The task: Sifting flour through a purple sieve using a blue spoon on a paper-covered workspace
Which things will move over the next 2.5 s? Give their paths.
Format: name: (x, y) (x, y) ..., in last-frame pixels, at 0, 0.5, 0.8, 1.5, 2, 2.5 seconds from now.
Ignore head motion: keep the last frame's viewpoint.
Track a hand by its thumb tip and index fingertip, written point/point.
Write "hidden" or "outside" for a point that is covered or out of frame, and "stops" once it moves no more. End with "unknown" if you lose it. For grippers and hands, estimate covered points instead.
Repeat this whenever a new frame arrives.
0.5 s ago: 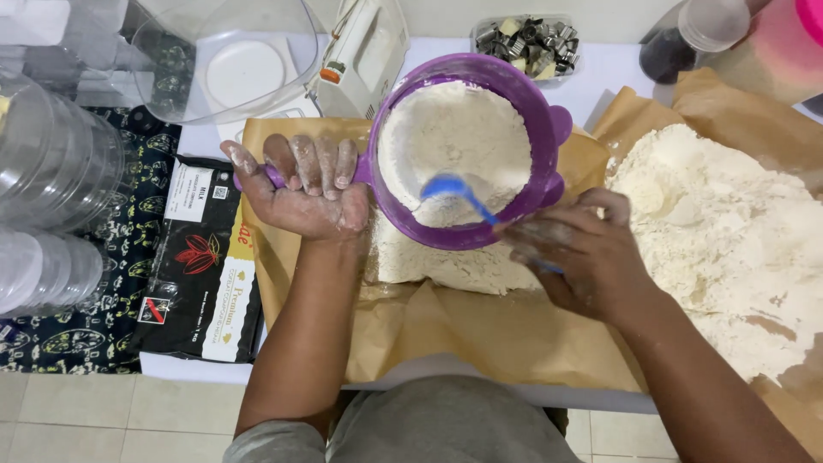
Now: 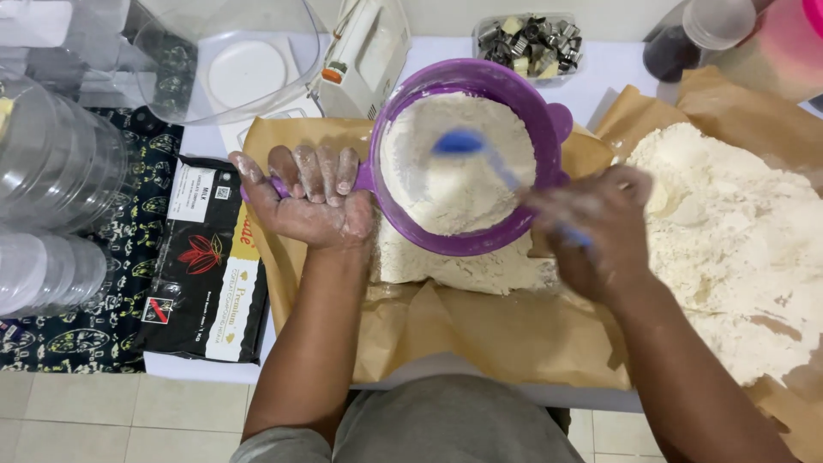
purple sieve: (464, 156) (476, 160) (479, 161) (467, 168) (452, 167) (446, 167)
blue plastic spoon: (502, 168) (505, 136) (499, 138) (513, 142) (448, 226) (517, 190)
left hand: (243, 163)/(297, 198) (248, 170)/(304, 204) (258, 175)/(309, 208) (251, 174)/(304, 208) (244, 176)/(297, 209) (243, 185)/(297, 214)
right hand: (546, 223)/(530, 218) (516, 206)/(503, 182) (510, 204)/(501, 190) (531, 208)/(520, 193) (485, 261)/(468, 249) (519, 229)/(525, 218)

